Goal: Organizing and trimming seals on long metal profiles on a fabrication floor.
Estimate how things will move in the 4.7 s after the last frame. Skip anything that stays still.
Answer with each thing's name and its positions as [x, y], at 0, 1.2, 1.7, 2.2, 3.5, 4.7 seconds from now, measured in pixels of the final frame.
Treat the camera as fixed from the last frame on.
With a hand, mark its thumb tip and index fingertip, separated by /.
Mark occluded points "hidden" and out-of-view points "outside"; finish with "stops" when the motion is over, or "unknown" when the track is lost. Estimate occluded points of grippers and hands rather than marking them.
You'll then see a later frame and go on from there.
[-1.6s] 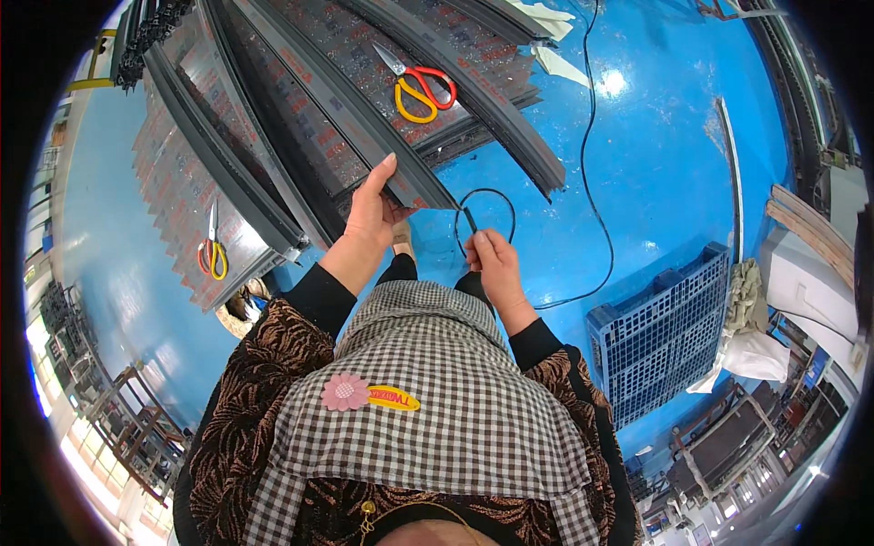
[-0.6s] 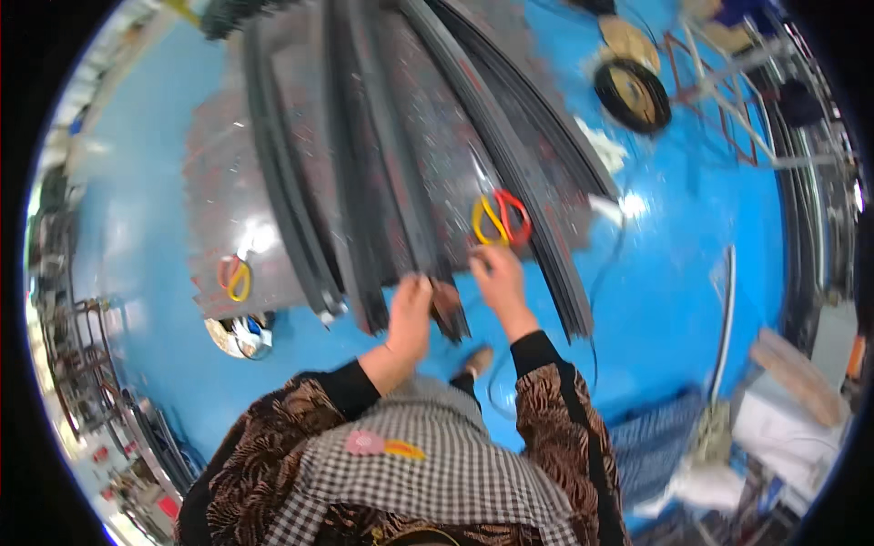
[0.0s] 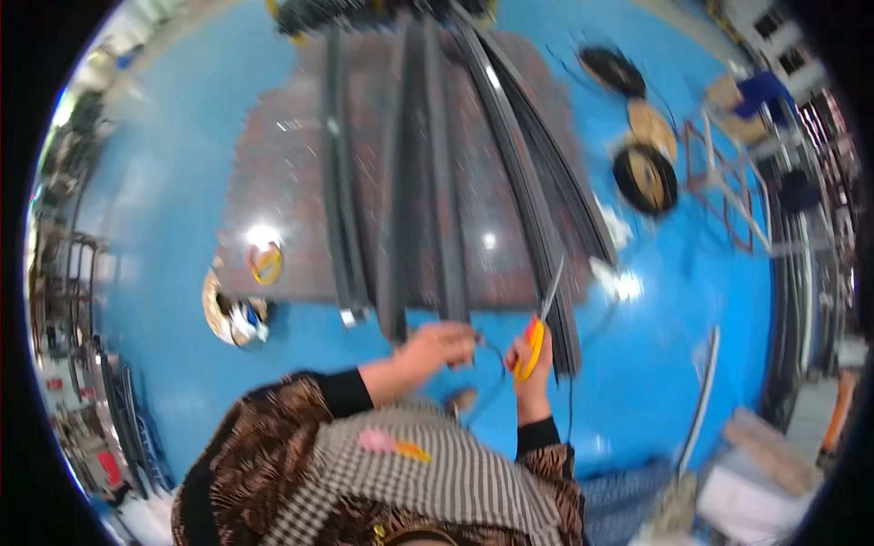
yellow and red scissors: [538, 330] [588, 470] [505, 284] [507, 249] stops
long dark gray metal profile: [444, 171] [444, 171] [444, 171] [444, 171] [443, 209] hidden
black rubber seal strip: [483, 343] [548, 445] [479, 393] [477, 347] [483, 374] [481, 372]
left hand: [472, 347]/[478, 344] [536, 449]/[548, 444] [473, 401]/[485, 393] [466, 326]/[471, 323] [470, 305]/[464, 308] unknown
right hand: [520, 344]/[533, 322] [577, 472]/[588, 460] [501, 293]/[513, 289] [478, 366]/[475, 349] [481, 388]/[471, 396] [480, 384]/[470, 392]

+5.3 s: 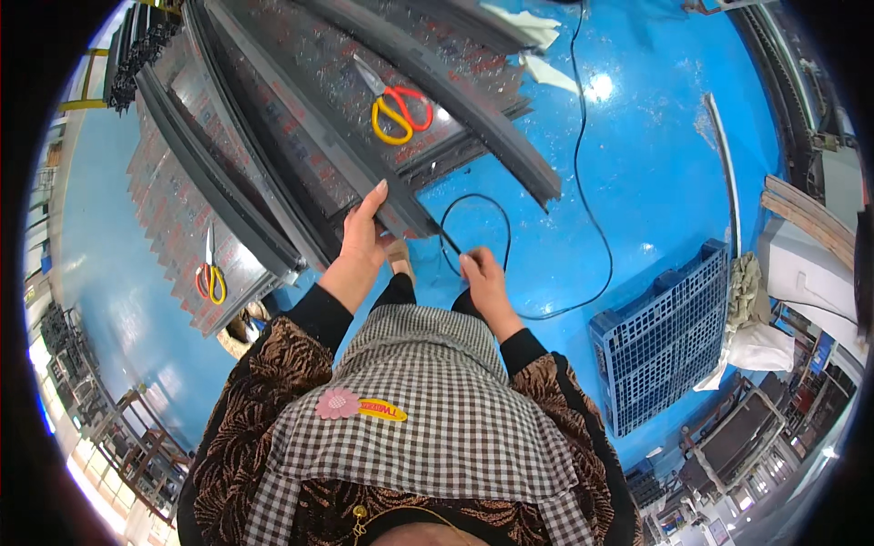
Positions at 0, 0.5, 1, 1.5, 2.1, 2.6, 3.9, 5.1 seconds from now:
long dark gray metal profile: [311, 120] [304, 94] [304, 90] [304, 115] [314, 109] [305, 110] [331, 128] [321, 126]
black rubber seal strip: [452, 246] [463, 251] [487, 253] [511, 283] [504, 277] [515, 288] stops
left hand: [380, 187]/[388, 195] [396, 209]/[401, 215] [417, 205]/[423, 209] [426, 220]/[439, 219] [430, 224]/[435, 226] [440, 231]/[446, 232] [422, 227]/[433, 229] [419, 233]/[429, 231]
right hand: [456, 253]/[455, 260] [463, 258]/[471, 264] [490, 265]/[495, 265] [519, 294]/[520, 293] [509, 284]/[511, 282] [519, 296]/[521, 297] [508, 291]/[511, 294] [509, 301]/[513, 298]

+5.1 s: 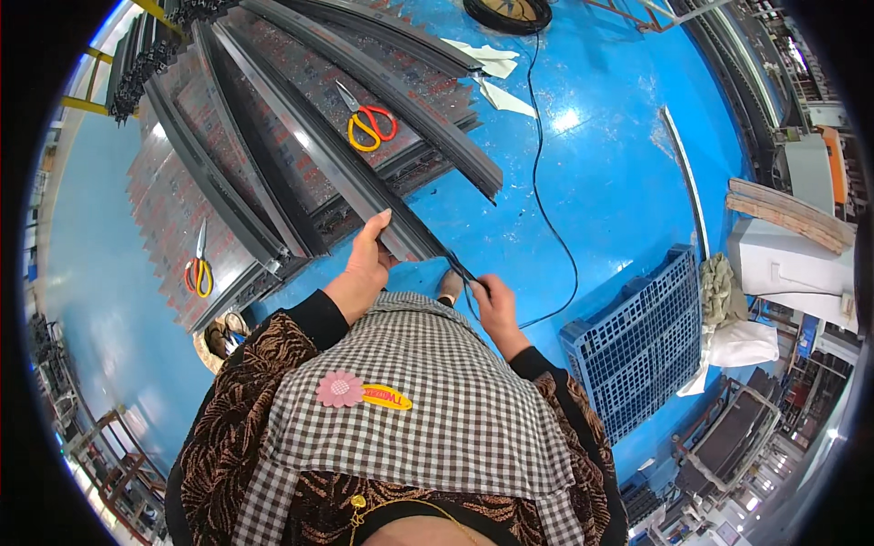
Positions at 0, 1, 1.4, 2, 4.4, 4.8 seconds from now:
black rubber seal strip: [467, 274] [460, 261] [463, 261] [478, 282] [458, 279] [452, 284]
left hand: [384, 216]/[393, 220] [390, 213]/[400, 217] [392, 213]/[401, 218] [398, 220]/[408, 221] [399, 243]/[398, 242] [392, 263]/[397, 261]
right hand: [464, 280]/[469, 279] [462, 276]/[467, 272] [459, 271]/[463, 267] [478, 291]/[485, 287] [457, 280]/[458, 278] [447, 289]/[450, 279]

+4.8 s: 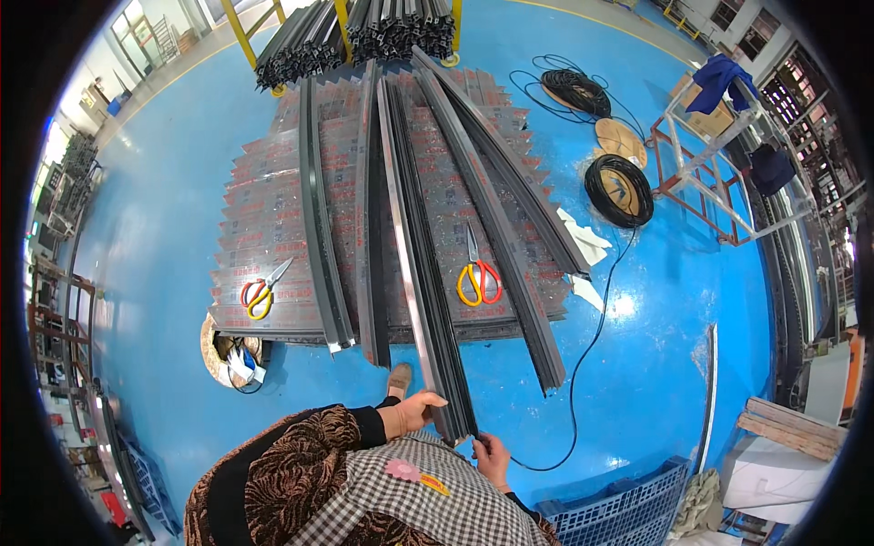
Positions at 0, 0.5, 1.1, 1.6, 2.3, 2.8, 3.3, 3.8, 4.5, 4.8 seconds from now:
yellow and red scissors: [477, 273] [477, 273] [477, 273] [477, 273] [475, 276] [490, 436] [485, 424] [505, 434] [428, 300] [482, 313]
long dark gray metal profile: [415, 246] [415, 234] [403, 233] [416, 222] [417, 269] [417, 269] [417, 269] [417, 269] [414, 223] [443, 213]
black rubber seal strip: [479, 441] [469, 428] [461, 433] [467, 412] [454, 407] [453, 403] [454, 405] [460, 421] [424, 391] [408, 355]
left hand: [438, 401]/[443, 400] [443, 386]/[440, 388] [427, 386]/[425, 386] [438, 394]/[442, 378] [447, 413]/[448, 408] [452, 405]/[456, 407] [451, 405]/[455, 404] [455, 421]/[458, 424] [424, 389]/[433, 392] [407, 357]/[414, 363]
right hand: [474, 443]/[479, 436] [463, 428]/[463, 427] [456, 435]/[461, 433] [463, 420]/[466, 412] [481, 297]/[491, 277] [488, 446]/[488, 428] [489, 432]/[484, 415] [496, 437]/[495, 423] [432, 310]/[439, 294] [477, 320]/[486, 305]

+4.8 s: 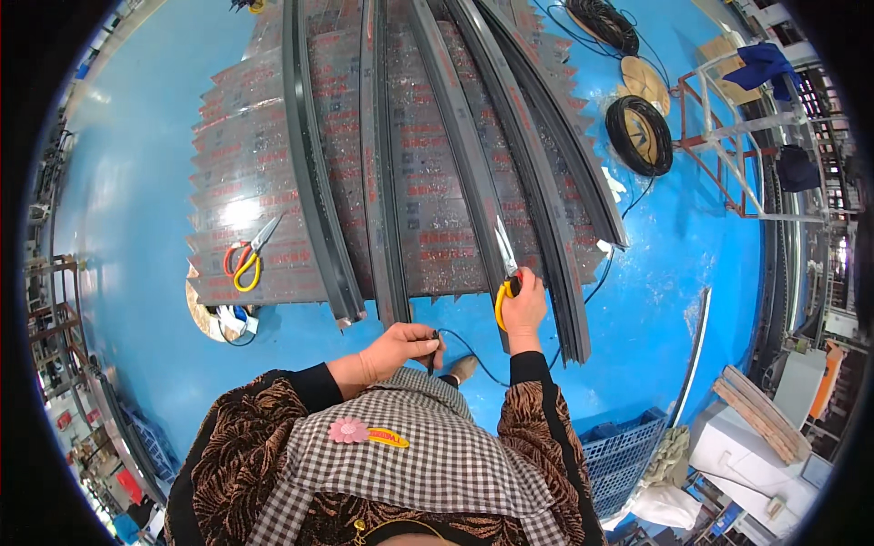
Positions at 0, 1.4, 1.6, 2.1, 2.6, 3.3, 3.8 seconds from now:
yellow and red scissors: [509, 277] [564, 483] [570, 489] [572, 429] [490, 313] [470, 216] [470, 216]
black rubber seal strip: [436, 341] [570, 467] [586, 476] [574, 454] [474, 362] [447, 322] [498, 356]
left hand: [435, 345]/[443, 350] [562, 475]/[565, 471] [578, 483]/[581, 479] [577, 453]/[584, 445] [477, 353]/[478, 343] [388, 171]/[359, 156] [392, 189]/[381, 188]
right hand: [502, 284]/[514, 269] [549, 491]/[565, 471] [552, 498]/[567, 479] [558, 437]/[575, 421] [488, 321]/[499, 314] [448, 348]/[452, 353] [490, 378]/[486, 383]

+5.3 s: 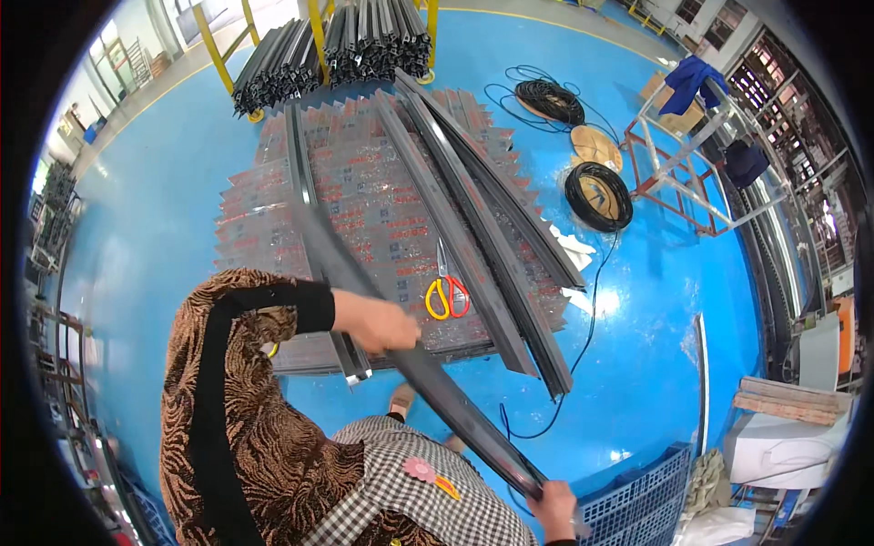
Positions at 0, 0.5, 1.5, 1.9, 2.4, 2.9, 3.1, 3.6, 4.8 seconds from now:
long dark gray metal profile: [403, 348] [399, 254] [421, 321] [457, 332] [460, 335] [453, 337] [454, 335] [438, 316] [437, 322]
black rubber seal strip: [526, 485] [427, 391] [549, 477] [537, 491] [506, 470] [502, 472] stops
left hand: [390, 347]/[399, 341] [393, 272]/[398, 258] [441, 387]/[447, 390] [476, 353]/[481, 356] [484, 356]/[486, 357] [480, 359]/[481, 361] [478, 360]/[481, 362] [483, 368]/[486, 371] [476, 373]/[472, 376]
right hand: [530, 497]/[542, 493] [428, 371]/[439, 366] [549, 493]/[549, 484] [536, 505]/[539, 500] [509, 486]/[510, 486] [511, 487]/[513, 485] [512, 484]/[514, 479] [498, 471]/[503, 466] [501, 484]/[502, 484]

